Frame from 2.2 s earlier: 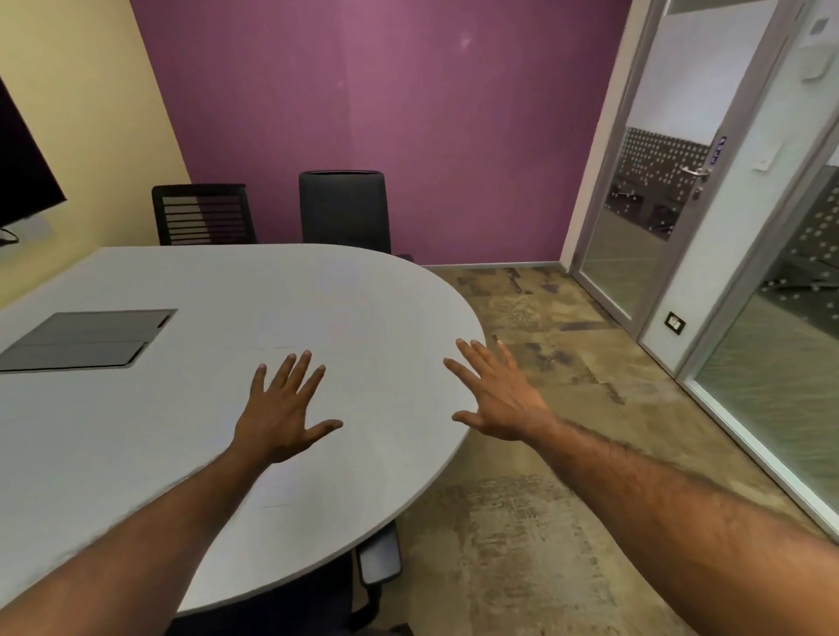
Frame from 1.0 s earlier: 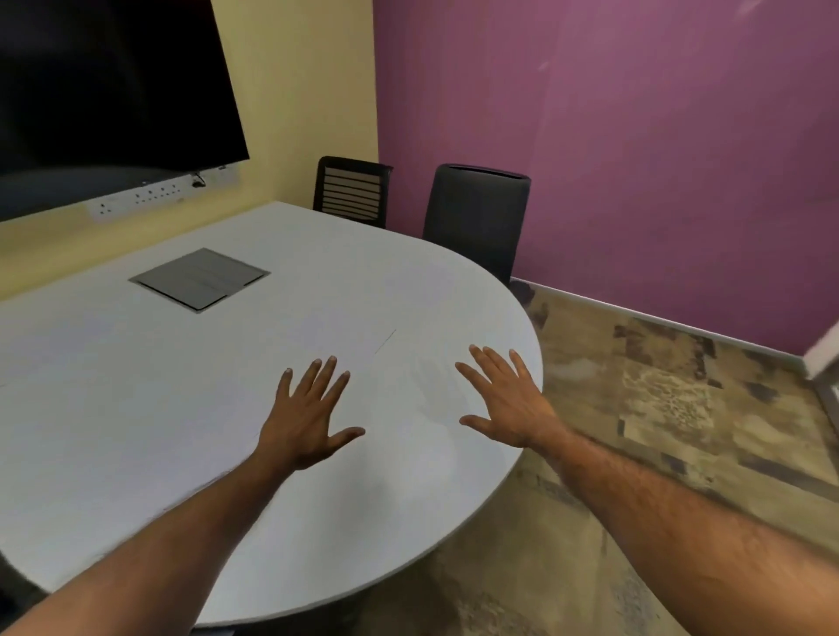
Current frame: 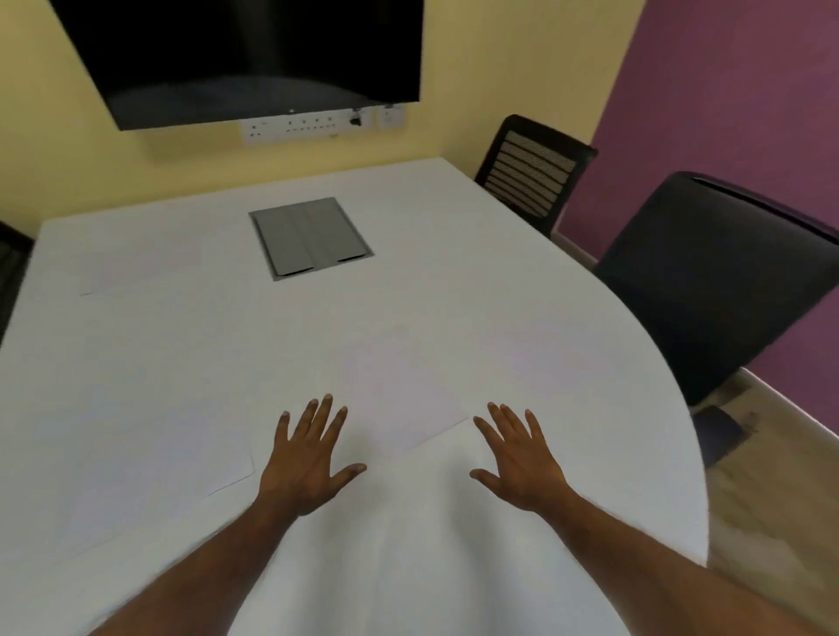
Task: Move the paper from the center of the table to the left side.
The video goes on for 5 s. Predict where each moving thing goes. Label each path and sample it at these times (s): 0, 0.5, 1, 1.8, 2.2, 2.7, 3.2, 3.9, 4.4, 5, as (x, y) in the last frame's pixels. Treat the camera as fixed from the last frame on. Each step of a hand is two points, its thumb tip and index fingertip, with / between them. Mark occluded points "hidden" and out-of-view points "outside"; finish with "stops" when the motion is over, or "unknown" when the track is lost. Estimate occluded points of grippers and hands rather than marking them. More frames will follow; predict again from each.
white sheet of paper: (399, 389) (399, 389) (399, 389) (394, 389) (399, 382) (417, 374) (474, 394) (702, 445) (743, 394) (739, 296)
left hand: (361, 464)/(339, 420) (369, 437)/(341, 403) (375, 424)/(348, 382) (377, 425)/(352, 383) (366, 414)/(339, 385) (369, 379)/(361, 390) (417, 404)/(412, 413) (651, 459)/(647, 470) (697, 395)/(697, 407) (705, 298)/(700, 310)
right hand: (471, 476)/(485, 438) (451, 414)/(465, 379) (422, 390)/(446, 369) (410, 376)/(430, 362) (423, 366)/(429, 361) (450, 364)/(454, 359) (529, 387)/(537, 393) (766, 430)/(798, 447) (803, 379)/(809, 389) (793, 279)/(788, 288)

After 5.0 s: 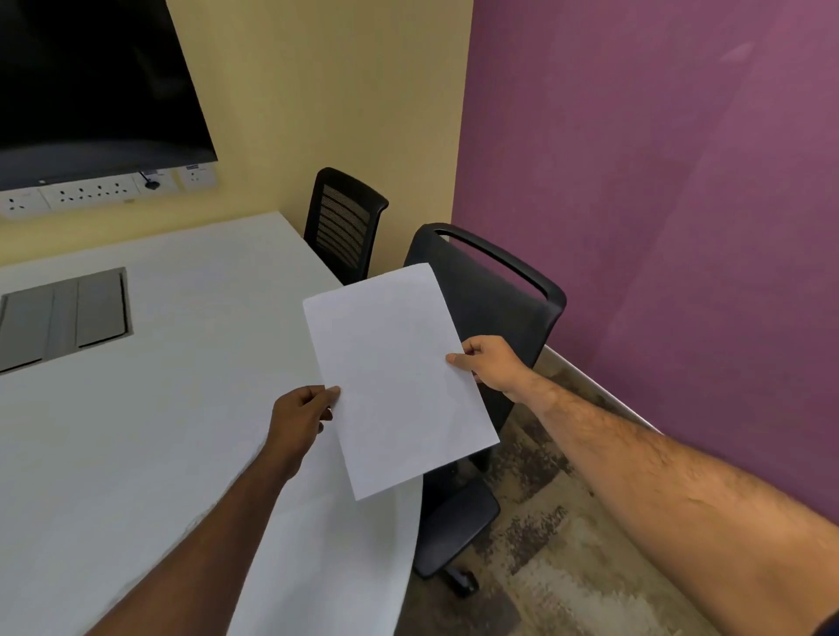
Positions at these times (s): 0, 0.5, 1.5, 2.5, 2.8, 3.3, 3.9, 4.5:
white sheet of paper: (396, 378) (462, 282) (462, 191) (378, 151) (346, 153) (293, 165) (252, 227) (247, 271)
left hand: (338, 389)/(339, 402) (417, 301)/(419, 309) (436, 198)/(439, 204) (365, 160)/(368, 169) (334, 161)/(341, 165) (290, 178)/(292, 181) (258, 242)/(247, 246) (249, 286)/(238, 291)
right hand: (448, 354)/(453, 362) (493, 255)/(497, 263) (469, 169)/(469, 177) (375, 137)/(379, 141) (337, 143)/(340, 147) (278, 159)/(286, 158) (241, 218)/(244, 222) (234, 261)/(231, 261)

